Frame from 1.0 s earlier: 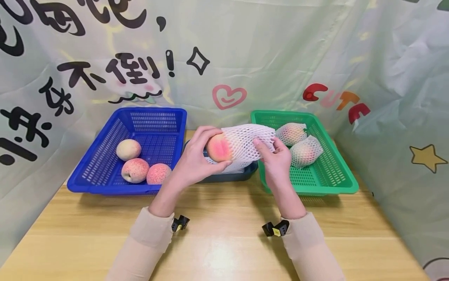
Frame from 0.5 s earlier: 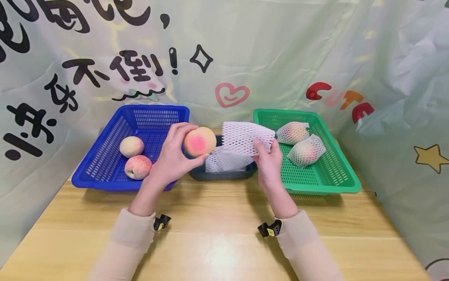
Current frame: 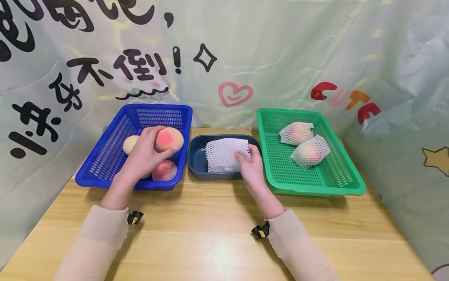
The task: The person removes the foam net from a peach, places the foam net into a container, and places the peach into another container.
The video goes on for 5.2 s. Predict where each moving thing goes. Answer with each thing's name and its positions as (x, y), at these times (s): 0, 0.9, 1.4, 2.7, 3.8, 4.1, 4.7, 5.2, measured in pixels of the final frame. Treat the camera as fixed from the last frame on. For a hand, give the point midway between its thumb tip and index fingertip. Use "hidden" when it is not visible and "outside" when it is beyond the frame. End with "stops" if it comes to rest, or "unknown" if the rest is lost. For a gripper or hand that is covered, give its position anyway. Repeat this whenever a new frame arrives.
yellow peach with pink tip: (169, 140) (160, 145) (163, 149) stops
left hand: (172, 139) (163, 143) (166, 147) (162, 140) (162, 182) stops
right hand: (243, 148) (241, 154) (237, 160) (227, 165) (231, 166) (229, 167) (241, 157) (286, 136)

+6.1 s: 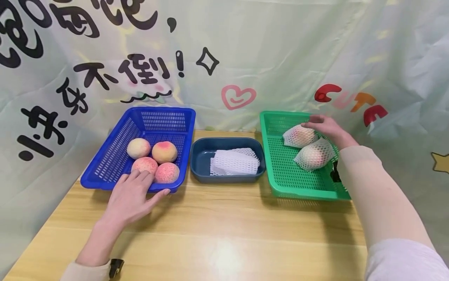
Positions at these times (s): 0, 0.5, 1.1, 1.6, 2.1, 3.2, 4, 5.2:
yellow peach with deep crease: (301, 136) (300, 136) (300, 135) (304, 125) (308, 117) (283, 134) (250, 170) (229, 200)
white foam net: (299, 137) (298, 136) (298, 135) (302, 125) (306, 117) (279, 135) (247, 171) (226, 201)
right hand: (312, 119) (307, 129) (306, 130) (309, 119) (313, 111) (286, 130) (254, 167) (230, 199)

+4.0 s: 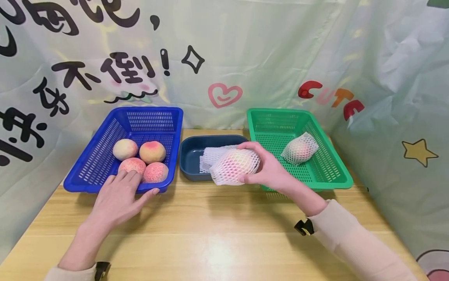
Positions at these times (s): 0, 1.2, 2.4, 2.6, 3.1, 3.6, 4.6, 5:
yellow peach with deep crease: (238, 165) (218, 197) stops
white foam net: (235, 167) (216, 197) stops
left hand: (152, 188) (152, 187) (152, 188) (152, 187) (152, 188) (152, 188) (200, 179) (218, 189)
right hand: (241, 163) (220, 196) (244, 182) (258, 177) (292, 181) (299, 186) stops

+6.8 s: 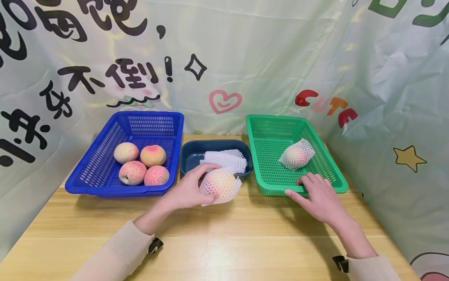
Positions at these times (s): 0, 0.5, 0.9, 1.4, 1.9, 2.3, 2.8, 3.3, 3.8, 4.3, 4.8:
yellow peach with deep crease: (220, 185) (216, 160) (220, 154) (221, 154) (223, 156) (227, 155) (232, 145) (235, 142) (232, 144) (225, 149) (220, 151)
white foam net: (220, 186) (216, 159) (220, 153) (221, 153) (223, 155) (227, 155) (230, 145) (234, 143) (230, 145) (222, 151) (218, 153)
left hand: (223, 183) (220, 158) (222, 152) (223, 155) (225, 159) (228, 158) (205, 142) (211, 146) (216, 150) (220, 154) (218, 155)
right hand: (297, 190) (297, 177) (282, 156) (242, 144) (230, 146) (234, 147) (245, 140) (250, 138) (247, 139) (237, 144) (232, 147)

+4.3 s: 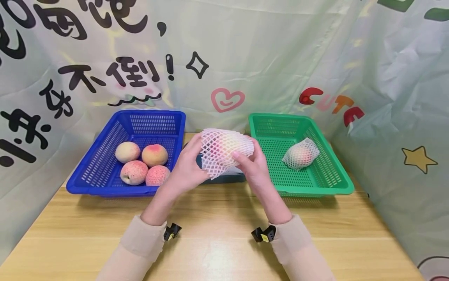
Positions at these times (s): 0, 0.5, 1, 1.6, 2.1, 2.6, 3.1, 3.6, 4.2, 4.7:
yellow peach with deep crease: (228, 148) (223, 151) (222, 150) (222, 147) (216, 148) (211, 146) (176, 128) (157, 123) (163, 113) (161, 126)
white foam net: (225, 151) (221, 153) (220, 152) (223, 149) (228, 150) (232, 148) (236, 141) (224, 153) (221, 153) (219, 158)
left hand: (223, 154) (221, 155) (218, 154) (216, 151) (214, 149) (212, 147) (177, 131) (157, 120) (166, 110) (162, 126)
right hand: (240, 144) (236, 147) (237, 145) (241, 144) (245, 144) (250, 141) (253, 139) (242, 147) (236, 148) (224, 156)

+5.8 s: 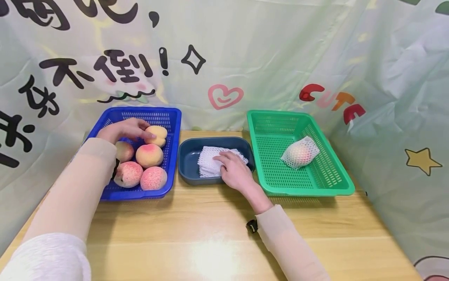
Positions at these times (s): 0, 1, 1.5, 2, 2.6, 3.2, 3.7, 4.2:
left hand: (155, 133) (161, 130) (157, 162) (153, 193) (155, 198) stops
right hand: (221, 162) (223, 160) (225, 155) (233, 157) (266, 146) (304, 115) (302, 133) (294, 151)

